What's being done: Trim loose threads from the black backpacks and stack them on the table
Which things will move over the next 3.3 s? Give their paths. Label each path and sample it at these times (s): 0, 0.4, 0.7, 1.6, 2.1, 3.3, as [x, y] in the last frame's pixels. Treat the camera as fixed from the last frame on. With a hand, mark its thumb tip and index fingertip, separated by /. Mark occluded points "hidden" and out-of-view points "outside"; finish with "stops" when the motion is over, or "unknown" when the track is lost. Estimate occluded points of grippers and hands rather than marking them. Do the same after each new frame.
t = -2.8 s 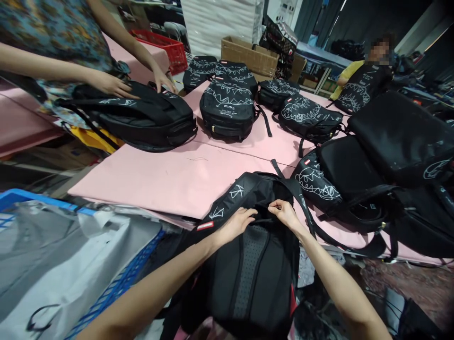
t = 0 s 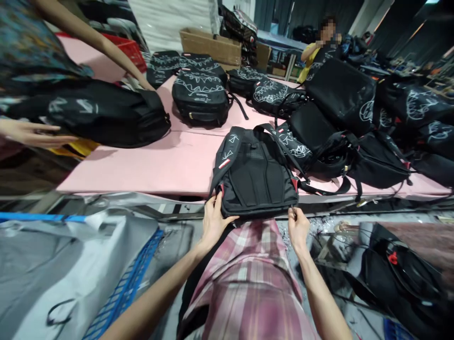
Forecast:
small black thread snips: hidden hidden hidden [270, 218] [270, 219] [308, 177]
left hand: [235, 214]/[222, 191] [223, 216]/[220, 198] [226, 205]/[230, 203] [244, 193]/[238, 191] [241, 185]/[240, 191] [214, 187]/[211, 188]
right hand: [288, 213]/[285, 211] [249, 219]/[244, 218] [268, 212]/[265, 218] [268, 214]/[264, 220] [270, 219]/[262, 218] [301, 177]/[303, 174]

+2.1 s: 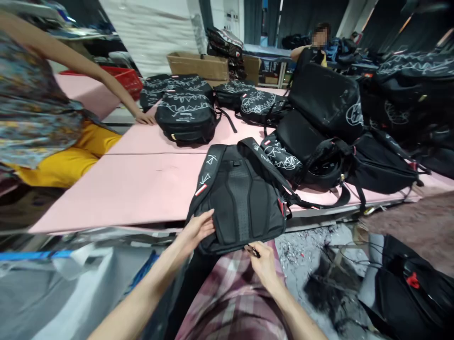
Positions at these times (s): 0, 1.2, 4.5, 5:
black backpack with white scribble print: [240, 200] [237, 201] [226, 212] [225, 210]
small black thread snips: [253, 251] [297, 194] [306, 199] [301, 193]
left hand: [217, 214]/[217, 220] [187, 217]/[187, 217] [170, 212]/[172, 217] [178, 198]/[188, 199]
right hand: [253, 251]/[243, 251] [288, 195]/[292, 190] [297, 199]/[292, 197] [289, 193]/[289, 197]

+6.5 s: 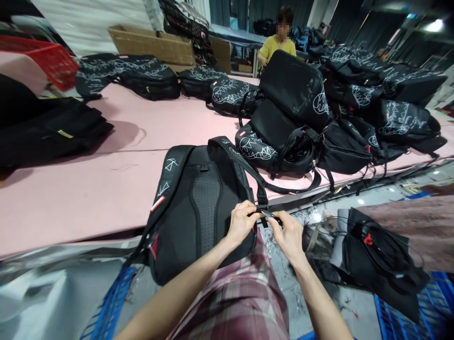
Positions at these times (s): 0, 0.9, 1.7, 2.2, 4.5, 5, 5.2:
black backpack with white scribble print: [202, 210] [203, 211] [216, 213] [218, 209] [128, 87] stops
black backpack with white scribble print: [294, 89] [294, 89] [294, 89] [294, 89] [294, 89] [297, 95] [299, 98]
small black thread snips: [270, 216] [266, 201] [267, 216] [238, 229] hidden [250, 173] [253, 177]
right hand: [271, 218]/[271, 218] [259, 207]/[259, 205] [256, 219]/[260, 211] [228, 231]/[235, 216] unknown

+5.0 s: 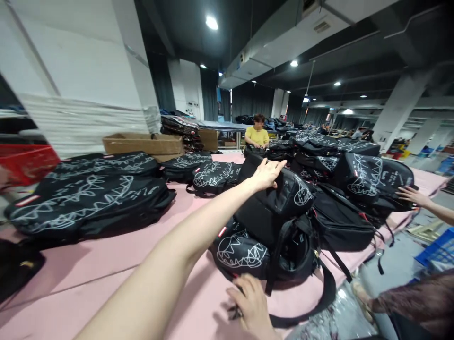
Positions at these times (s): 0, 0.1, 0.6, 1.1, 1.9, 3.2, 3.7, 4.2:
black backpack with white scribble print: [278, 189] [280, 191] [167, 181] outside outside outside outside outside
small black thread snips: [233, 311] [240, 319] outside outside outside outside outside outside
left hand: [276, 186]/[287, 166] [278, 189]/[280, 180] [118, 154]/[115, 147] outside unknown
right hand: [238, 304]/[231, 292] [239, 275]/[230, 266] [251, 279]/[240, 267] outside outside outside outside outside

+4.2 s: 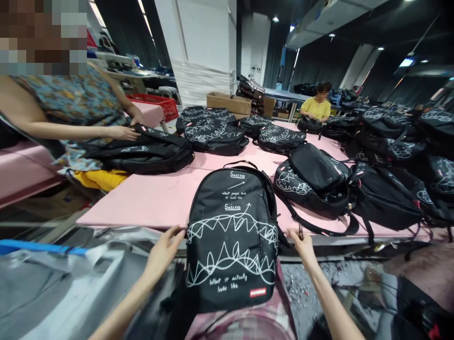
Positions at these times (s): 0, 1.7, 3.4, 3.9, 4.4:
small black thread snips: [300, 232] [284, 210] [285, 212] [282, 208] [284, 223]
right hand: [289, 232]/[286, 232] [282, 210]/[285, 204] [285, 215]/[285, 211] [285, 219]/[284, 217] [307, 247]/[306, 255]

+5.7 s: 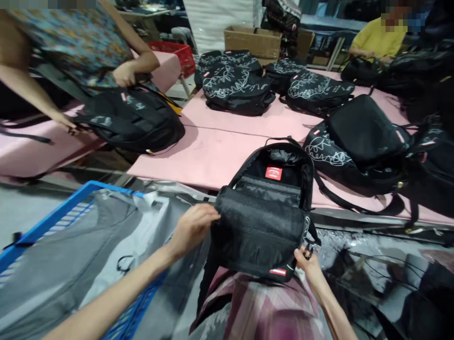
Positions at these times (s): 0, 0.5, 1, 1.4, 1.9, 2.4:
small black thread snips: [308, 250] [329, 240] [300, 213] [284, 198] [283, 169] [322, 205]
left hand: [213, 218]/[224, 218] [267, 205]/[267, 210] [258, 206]/[261, 206] [242, 193]/[245, 192] [247, 197]/[251, 196] [248, 196]/[250, 198]
right hand: [296, 249]/[303, 260] [321, 234]/[312, 233] [275, 189]/[272, 188] [290, 199]/[286, 200] [287, 170]/[280, 165] [325, 201]/[319, 201]

